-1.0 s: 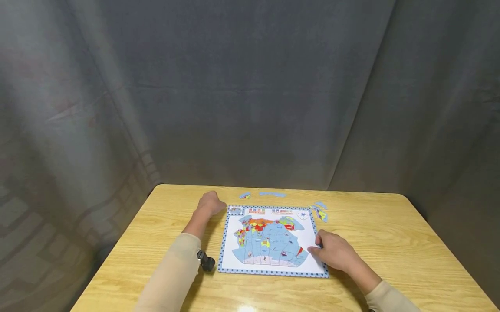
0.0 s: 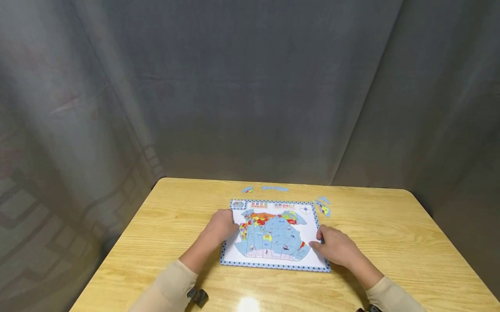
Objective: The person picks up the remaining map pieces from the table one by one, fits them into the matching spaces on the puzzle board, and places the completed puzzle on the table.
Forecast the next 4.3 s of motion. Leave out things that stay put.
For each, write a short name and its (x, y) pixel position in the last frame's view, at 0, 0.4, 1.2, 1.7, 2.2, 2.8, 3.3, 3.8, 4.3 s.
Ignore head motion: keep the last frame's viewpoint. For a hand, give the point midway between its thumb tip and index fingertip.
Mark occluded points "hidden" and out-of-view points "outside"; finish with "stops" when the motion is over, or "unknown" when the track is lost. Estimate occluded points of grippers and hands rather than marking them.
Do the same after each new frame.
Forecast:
left hand: (236, 227) (237, 235) (236, 235) (236, 236) (239, 240) (238, 241) (237, 239) (249, 218) (251, 192)

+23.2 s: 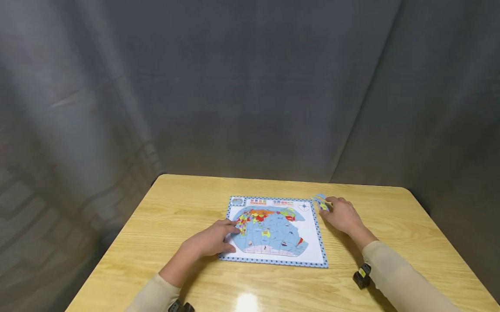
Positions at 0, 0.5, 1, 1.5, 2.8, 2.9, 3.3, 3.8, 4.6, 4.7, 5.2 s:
blue and yellow South America puzzle piece: (323, 205) (322, 203) (322, 202) (320, 201) (307, 215) (306, 219) (305, 227) (305, 229) stops
right hand: (328, 206) (328, 205) (330, 204) (328, 204) (314, 219) (313, 222) (311, 229) (310, 233) (307, 235) (307, 234) (316, 218)

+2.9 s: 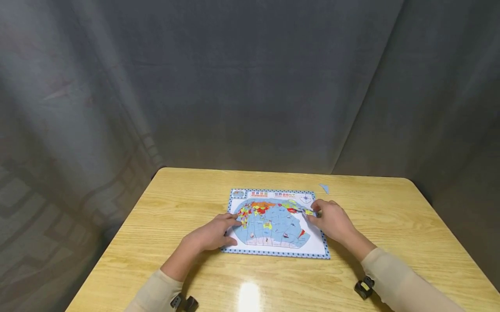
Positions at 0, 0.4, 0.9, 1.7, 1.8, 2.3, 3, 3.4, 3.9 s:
blue and yellow South America puzzle piece: (308, 211) (307, 219) (307, 221) stops
right hand: (314, 215) (312, 222) (312, 225) (309, 228) (309, 227) (317, 211) (328, 188) stops

